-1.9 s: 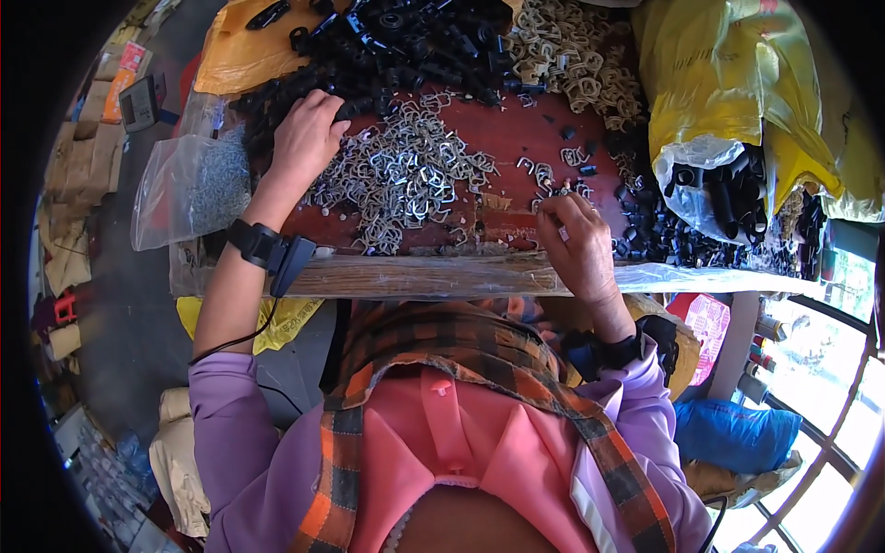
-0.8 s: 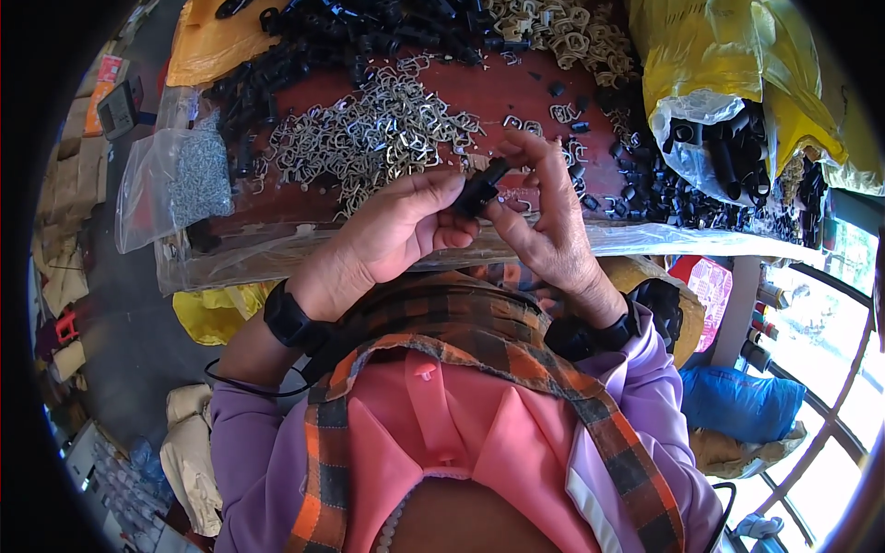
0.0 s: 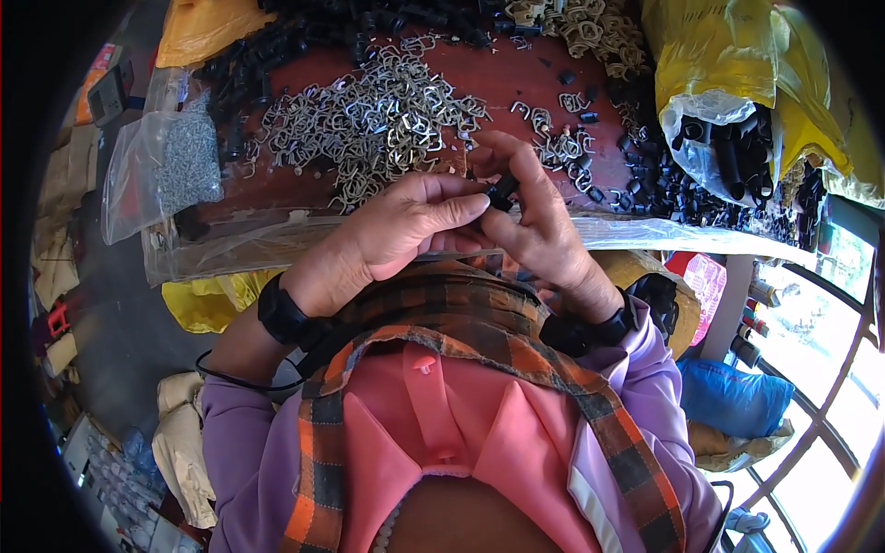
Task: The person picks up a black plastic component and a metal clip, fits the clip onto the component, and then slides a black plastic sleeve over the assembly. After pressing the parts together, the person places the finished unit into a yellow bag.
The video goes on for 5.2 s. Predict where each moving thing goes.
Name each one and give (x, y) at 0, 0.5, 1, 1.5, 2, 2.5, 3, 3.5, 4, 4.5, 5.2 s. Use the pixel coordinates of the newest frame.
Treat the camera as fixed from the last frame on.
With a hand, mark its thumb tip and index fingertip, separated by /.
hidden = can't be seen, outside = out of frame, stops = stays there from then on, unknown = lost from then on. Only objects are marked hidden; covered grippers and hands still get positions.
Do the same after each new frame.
black plastic component: (501, 191) (473, 178) (467, 160) (482, 145) (483, 152) (494, 165) (497, 173) (450, 149) (448, 156) (456, 152) (467, 144)
silver metal clip: hidden hidden (544, 128) (514, 166) (501, 182) (508, 177) hidden hidden hidden hidden hidden
left hand: (477, 191)/(494, 198) (453, 171)/(475, 181) (446, 157)/(469, 165) (452, 147)/(486, 145) (454, 157)/(484, 152) (469, 171)/(489, 161) (474, 180)/(495, 172) (433, 155)/(449, 156) (431, 161)/(447, 160) unknown
right hand: (491, 208)/(486, 136) (541, 141)/(544, 133) (554, 141)/(549, 141) (532, 157)/(508, 151) (518, 167)/(506, 170) (517, 180)/(519, 176) (513, 194)/(522, 187) (508, 184)/(509, 169) (566, 135)/(571, 128) (572, 63)/(581, 54) (515, 152)/(507, 150)

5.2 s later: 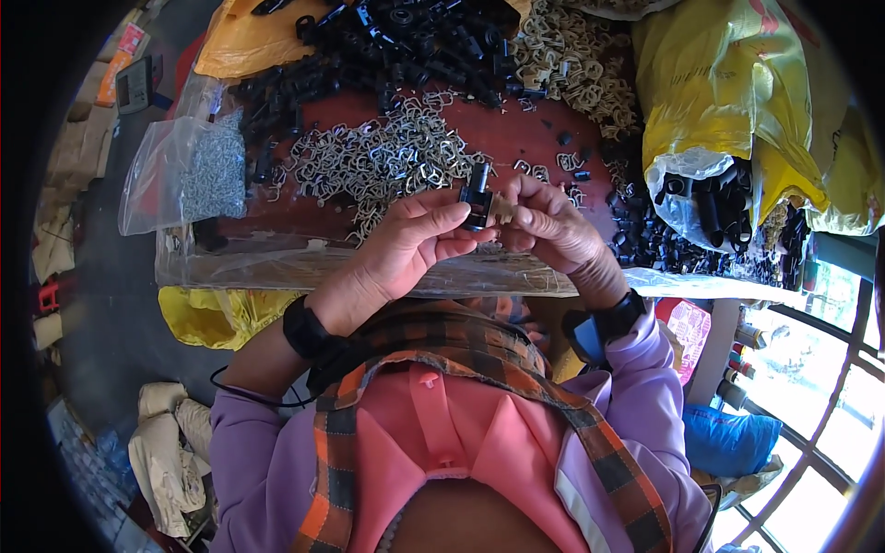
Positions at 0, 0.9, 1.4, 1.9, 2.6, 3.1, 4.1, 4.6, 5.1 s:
black plastic component: (476, 198) (478, 211) (470, 209) (481, 206) (498, 236) (497, 218) (491, 223) (491, 236) (484, 253)
beige clip: (501, 210) (478, 217) (468, 215) (481, 213) hidden hidden hidden hidden hidden
black plastic sleeve: hidden hidden hidden hidden hidden (702, 192) (762, 233) (535, 244) (510, 265)
left hand: (458, 205)/(475, 199) (459, 213)/(475, 212) (457, 210)/(469, 215) (468, 213)/(480, 208) (482, 227)/(499, 241) (484, 216)/(493, 234) (474, 219)/(485, 213) (483, 227)/(488, 225) (485, 246)/(489, 242)
right hand: (515, 207)/(508, 204) (491, 212)/(489, 210) (588, 180)/(585, 168) (502, 224)/(503, 200) (483, 261)/(499, 225) (690, 184)/(701, 182) (755, 225)/(761, 220) (523, 259)/(528, 212) (515, 278)/(507, 241)

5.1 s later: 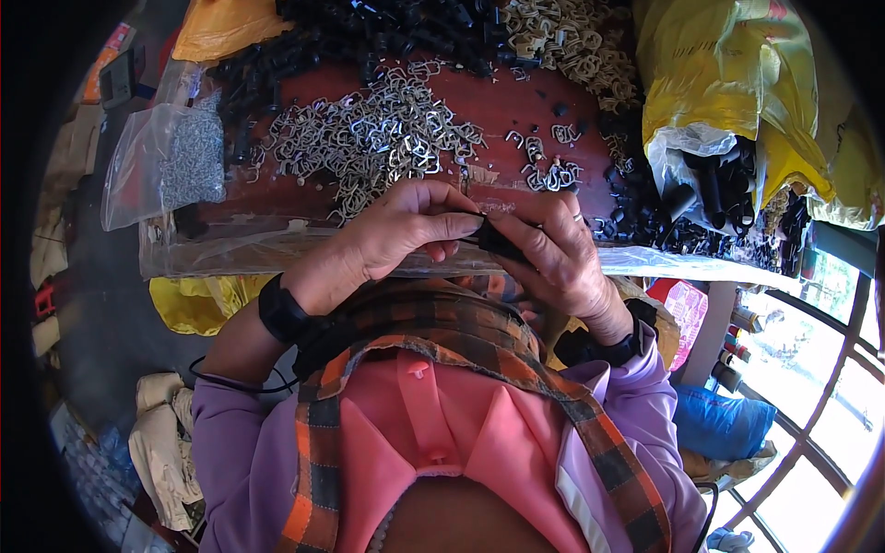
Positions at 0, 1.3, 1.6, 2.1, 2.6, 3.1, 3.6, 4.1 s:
black plastic sleeve: (502, 241) (568, 245) (615, 285) (521, 254) (596, 285) hidden hidden hidden
left hand: (475, 221)/(479, 216) (449, 204)/(457, 174) (369, 133)/(385, 117) (501, 350)/(533, 170) (455, 260)/(478, 142) (268, 123)/(262, 101) (278, 109)/(267, 102) (266, 120)/(269, 116)
right hand: (507, 255)/(498, 215) (548, 289)/(550, 219) (610, 299)/(606, 262) (526, 284)/(525, 223) (597, 307)/(589, 268) (578, 253)/(587, 236) (519, 187)/(528, 185) (527, 187)/(532, 186)

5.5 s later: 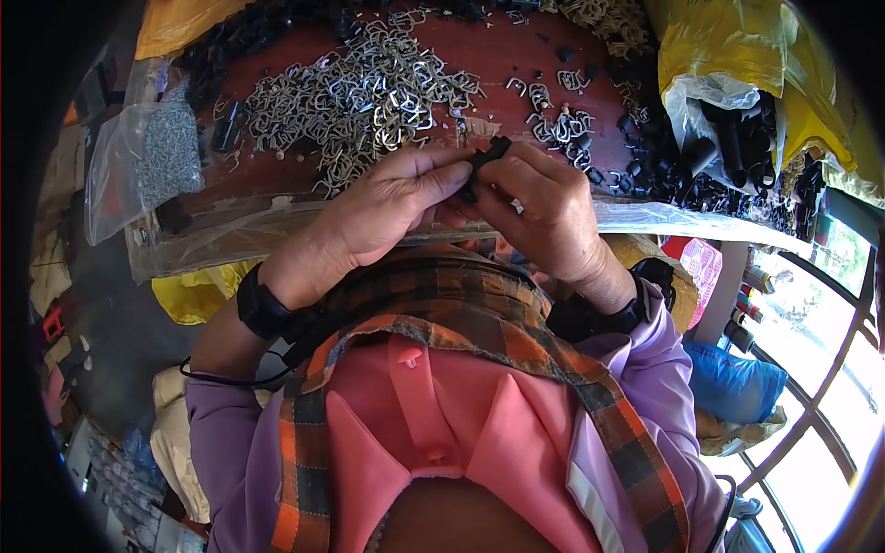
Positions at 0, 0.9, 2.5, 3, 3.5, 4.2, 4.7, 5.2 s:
black plastic component: (484, 163) (471, 164) (471, 123) (495, 177) (480, 142) (475, 145) (495, 161) (492, 163)
silver metal clip: hidden hidden (493, 158) (494, 165) (495, 171) (512, 166) (509, 170) hidden
left hand: (462, 169)/(485, 162) (443, 169)/(470, 159) (445, 140)/(468, 127) (459, 179)/(494, 173) (444, 146)/(480, 143) (450, 151)/(475, 145) (466, 169)/(491, 159) (470, 171)/(491, 171)
right hand: (489, 188)/(489, 176) (578, 145)/(582, 133) (510, 162)/(497, 161) (512, 180)/(496, 193) (501, 179)/(501, 165) (526, 164)/(521, 164) (510, 180)/(517, 176) (497, 194)/(509, 183)

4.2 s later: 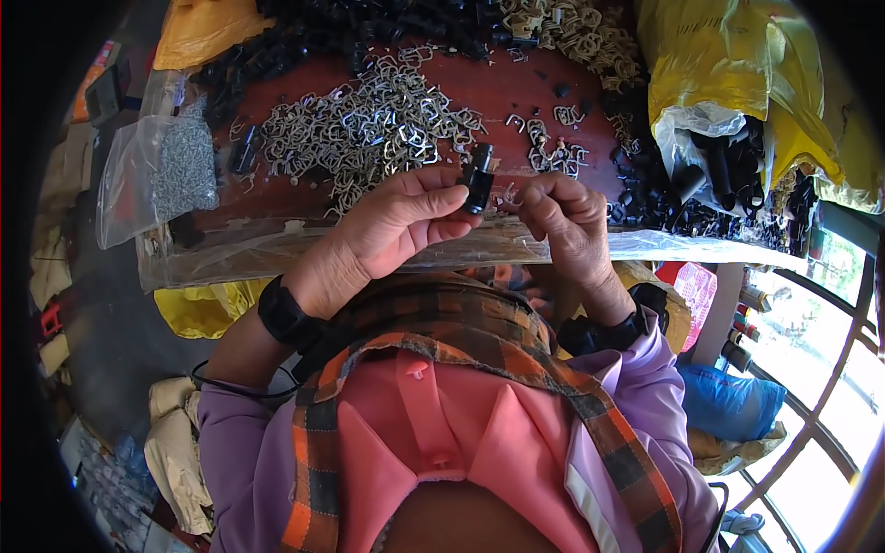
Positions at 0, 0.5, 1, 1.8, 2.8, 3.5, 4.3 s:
black plastic component: (477, 180) (495, 195) (492, 196) (499, 210) (460, 172) (459, 163) (483, 179)
beige clip: hidden hidden hidden hidden (551, 74) (489, 187) (487, 189)
left hand: (454, 186)/(476, 179) (468, 203)/(491, 193) (472, 204)/(491, 204) (487, 221)/(505, 226) (440, 183)/(462, 176) (435, 174)/(458, 164) (461, 196)/(476, 178)
right hand: (523, 198)/(519, 197) (508, 213)/(514, 209) (496, 225)/(507, 215) (492, 245)/(500, 176) (554, 77)/(562, 74) (496, 187)/(495, 181) (512, 155)/(491, 146)

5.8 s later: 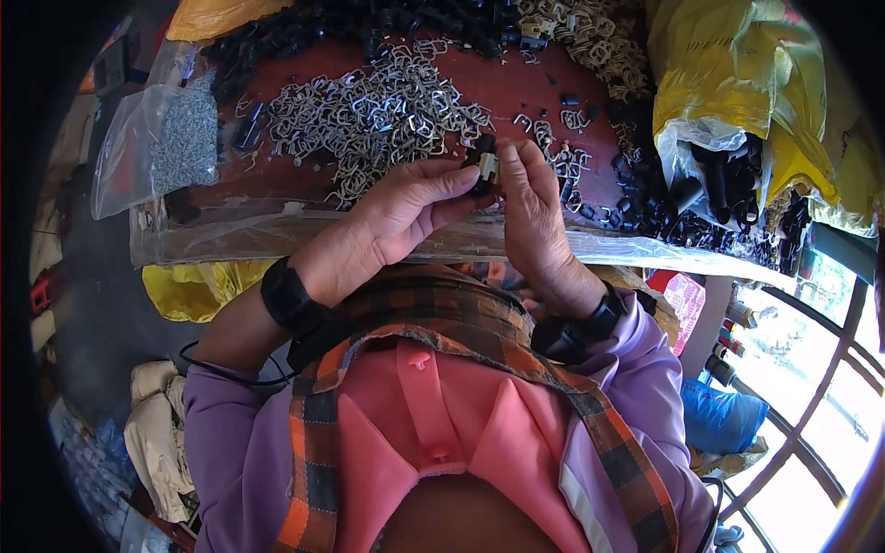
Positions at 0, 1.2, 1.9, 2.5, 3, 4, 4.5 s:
black plastic component: (483, 165) (475, 186) (481, 179) (473, 160) (472, 153) (538, 226) (578, 234)
beige clip: (488, 167) (478, 179) (481, 180) (476, 169) (472, 165) (541, 210) (575, 234)
left hand: (465, 169)/(477, 167) (461, 171)/(474, 182) (462, 167)/(474, 175) (462, 155)/(481, 165) (451, 152)/(475, 151) (519, 212)/(530, 210) (574, 220)/(574, 237)
right hand: (506, 150)/(488, 156) (485, 168)/(485, 170) (499, 163)/(497, 166) (574, 103)/(576, 93) (566, 100)/(575, 90) (540, 231)/(555, 205) (675, 211)/(680, 181)

